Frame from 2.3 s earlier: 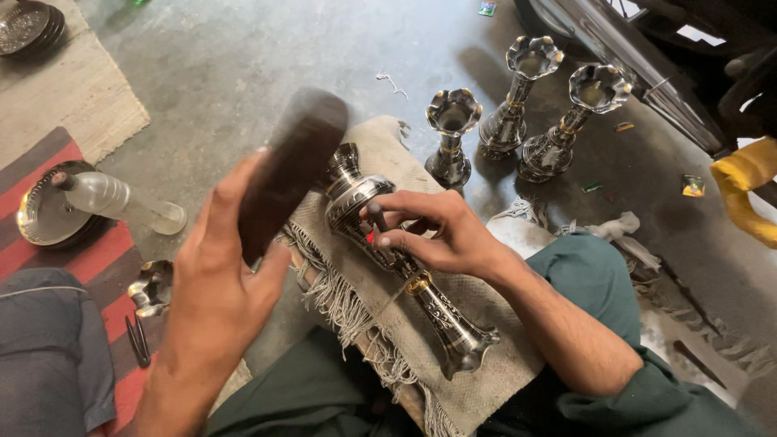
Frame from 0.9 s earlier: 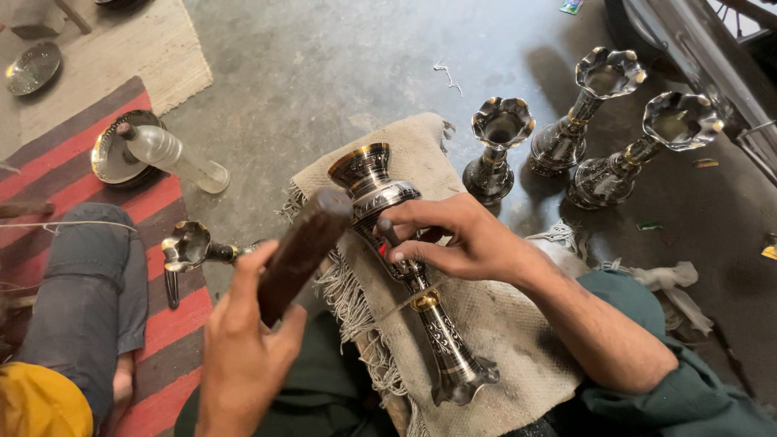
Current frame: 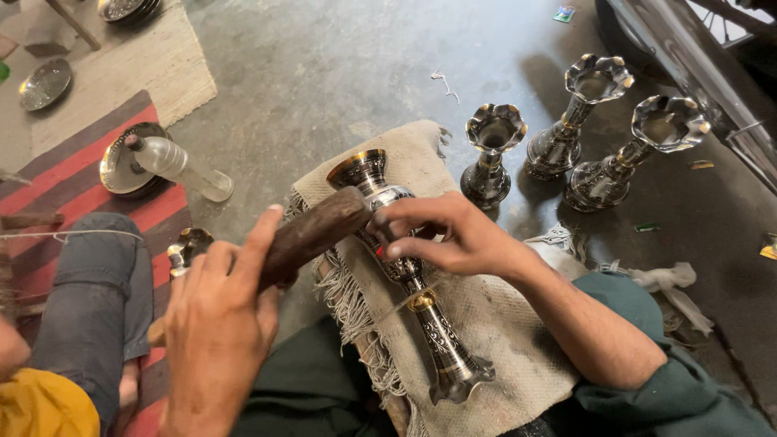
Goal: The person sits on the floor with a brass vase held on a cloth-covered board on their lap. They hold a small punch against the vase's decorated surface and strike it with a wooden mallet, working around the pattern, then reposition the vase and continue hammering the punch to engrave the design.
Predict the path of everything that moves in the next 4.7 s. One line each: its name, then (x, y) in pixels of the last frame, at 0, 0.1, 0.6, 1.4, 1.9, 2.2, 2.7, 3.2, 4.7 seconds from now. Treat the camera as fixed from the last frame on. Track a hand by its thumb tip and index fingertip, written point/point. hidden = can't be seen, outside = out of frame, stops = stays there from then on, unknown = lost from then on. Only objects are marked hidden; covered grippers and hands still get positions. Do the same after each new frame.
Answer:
dark wooden mallet: (291, 243) (296, 239) (277, 244) (306, 198) (312, 227) (309, 211) (297, 212) (289, 236) (358, 393)
small metal punch with red band: (385, 235) (392, 224) (383, 233) (380, 230) (383, 235) (380, 231) (383, 220) (382, 231) (518, 235)
engraved black and brass vase: (409, 277) (409, 277) (409, 277) (409, 277) (409, 277) (409, 277) (409, 277) (409, 277) (405, 260)
left hand: (271, 289)/(270, 210) (277, 293)/(264, 218) (284, 300)/(252, 221) (297, 261)/(270, 165) (273, 265)/(295, 185) (276, 260)/(275, 173) (260, 272)/(262, 192) (283, 291)/(258, 212) (498, 336)/(506, 312)
right hand: (394, 251)/(374, 221) (394, 246)/(376, 216) (393, 257)/(374, 216) (388, 254)/(370, 215) (389, 252)/(376, 230) (391, 250)/(373, 220) (387, 243)/(368, 214) (389, 251)/(375, 214) (495, 236)/(503, 205)

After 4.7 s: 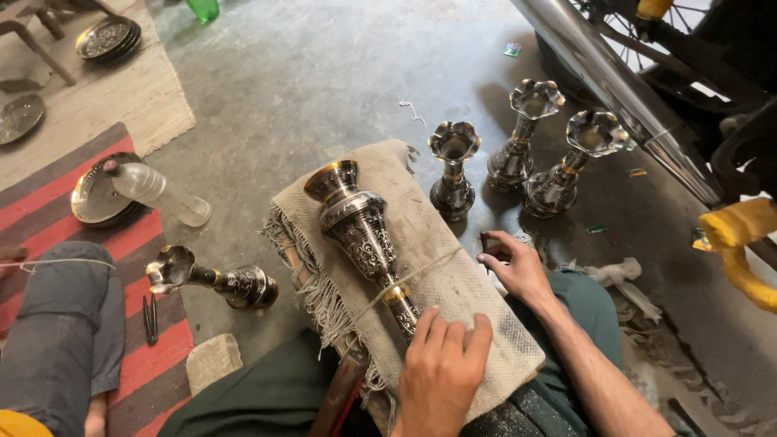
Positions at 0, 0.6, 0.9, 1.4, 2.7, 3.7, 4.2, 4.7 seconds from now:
dark wooden mallet: (340, 395) (340, 395) (340, 395) (351, 407) (289, 269) (294, 268) (281, 272) (266, 250)
small metal punch with red band: (487, 245) (487, 243) (492, 212) (387, 244) (380, 249) (376, 252) (369, 247) (372, 247)
left hand: (473, 338)/(479, 314) (466, 355)/(474, 340) (452, 374)/(447, 356) (374, 429)/(355, 394) (276, 303)/(263, 235) (266, 305)/(257, 237) (283, 320)/(253, 252) (282, 300)/(250, 228)
right hand: (466, 247)/(472, 218) (470, 247)/(476, 218) (477, 210)/(474, 189) (398, 261)/(383, 232) (391, 267)/(380, 246) (386, 268)/(365, 246) (382, 263)/(368, 231) (384, 267)/(368, 233)

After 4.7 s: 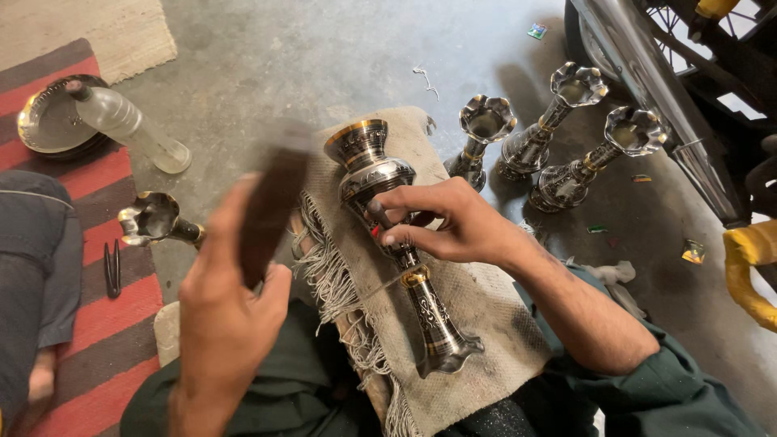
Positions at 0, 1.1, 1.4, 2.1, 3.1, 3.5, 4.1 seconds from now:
dark wooden mallet: (272, 209) (286, 215) (293, 224) (260, 184) (302, 208) (304, 209) (271, 238)
left hand: (276, 267)/(252, 181) (260, 261)/(260, 183) (258, 263)/(256, 184) (282, 247)/(245, 165) (273, 243)/(268, 159) (262, 248)/(257, 171) (306, 280)/(288, 255)

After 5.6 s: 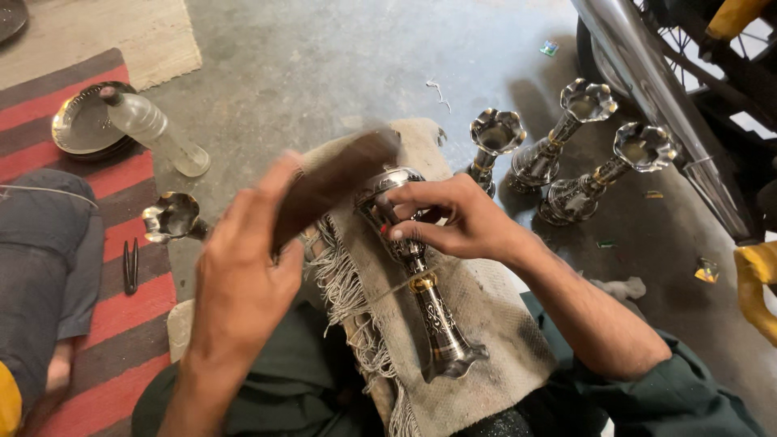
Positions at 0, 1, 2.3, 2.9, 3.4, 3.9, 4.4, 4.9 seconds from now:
dark wooden mallet: (322, 191) (318, 211) (286, 194) (303, 191) (319, 214) (270, 195) (252, 250) (296, 239)
small metal punch with red band: (385, 214) (384, 222) (377, 217) (373, 219) (377, 224) (380, 218) (421, 192) (384, 209)
left hand: (297, 241)/(288, 156) (278, 245)/(290, 165) (294, 254)/(268, 169) (292, 250)/(290, 167) (282, 252)/(282, 173) (293, 251)/(264, 184) (320, 271)/(295, 230) (314, 284)/(289, 226)
right hand: (398, 234)/(385, 202) (393, 239)/(381, 219) (390, 242)/(374, 207) (390, 239)/(373, 207) (385, 239)/(373, 218) (393, 239)/(379, 202) (422, 210)/(425, 205) (396, 231)/(379, 196)

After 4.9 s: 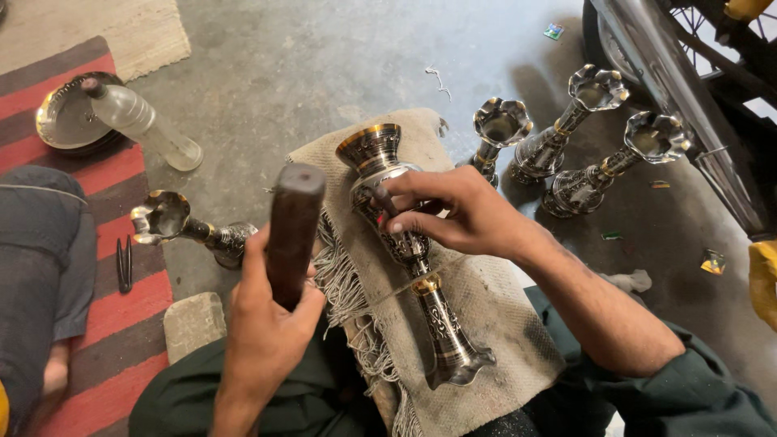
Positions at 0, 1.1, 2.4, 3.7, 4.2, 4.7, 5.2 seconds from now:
dark wooden mallet: (293, 237) (316, 156) (311, 197) (295, 194) (301, 209) (306, 376) (334, 391)
left hand: (313, 282)/(284, 224) (291, 227)/(306, 138) (278, 235)/(290, 143) (280, 245)/(273, 155) (271, 244)/(260, 159) (302, 384)/(288, 342) (488, 365)/(492, 323)
right hand: (396, 227)/(378, 192) (406, 220)/(392, 183) (397, 224)/(379, 194) (389, 226)/(373, 192) (386, 226)/(375, 204) outside outside

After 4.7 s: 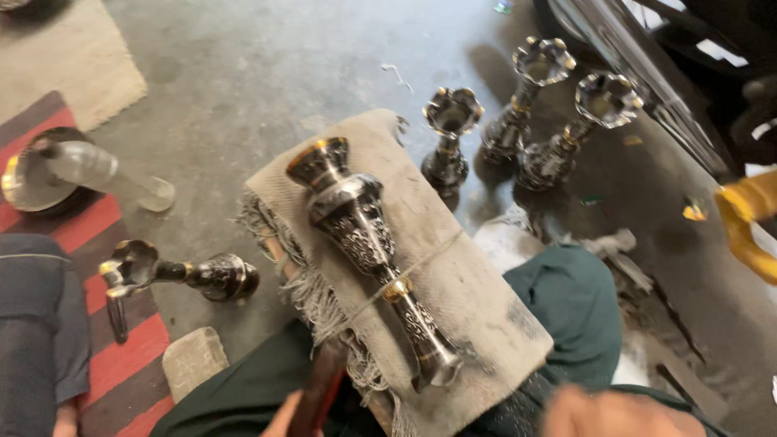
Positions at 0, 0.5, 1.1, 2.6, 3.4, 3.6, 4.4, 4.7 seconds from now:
dark wooden mallet: (318, 391) (331, 409) (331, 409) (297, 312) (301, 266) (278, 270) (281, 249) (305, 214)
small metal punch with red band: hidden hidden (541, 265) (368, 239) (369, 243) (358, 244) (379, 225) (377, 224)
left hand: (316, 398)/(295, 360) (484, 353)/(480, 313) (490, 330)/(490, 315) (332, 337)/(300, 307) (280, 298)/(258, 246) (279, 301)/(241, 247) (279, 296)/(241, 225) (293, 268)/(260, 180)
right hand: outside/(593, 434) outside (539, 281)/(533, 271) (389, 254)/(365, 234) (381, 260)/(357, 241) (379, 261)/(358, 241) (391, 244)/(374, 210) (388, 244)/(369, 211)

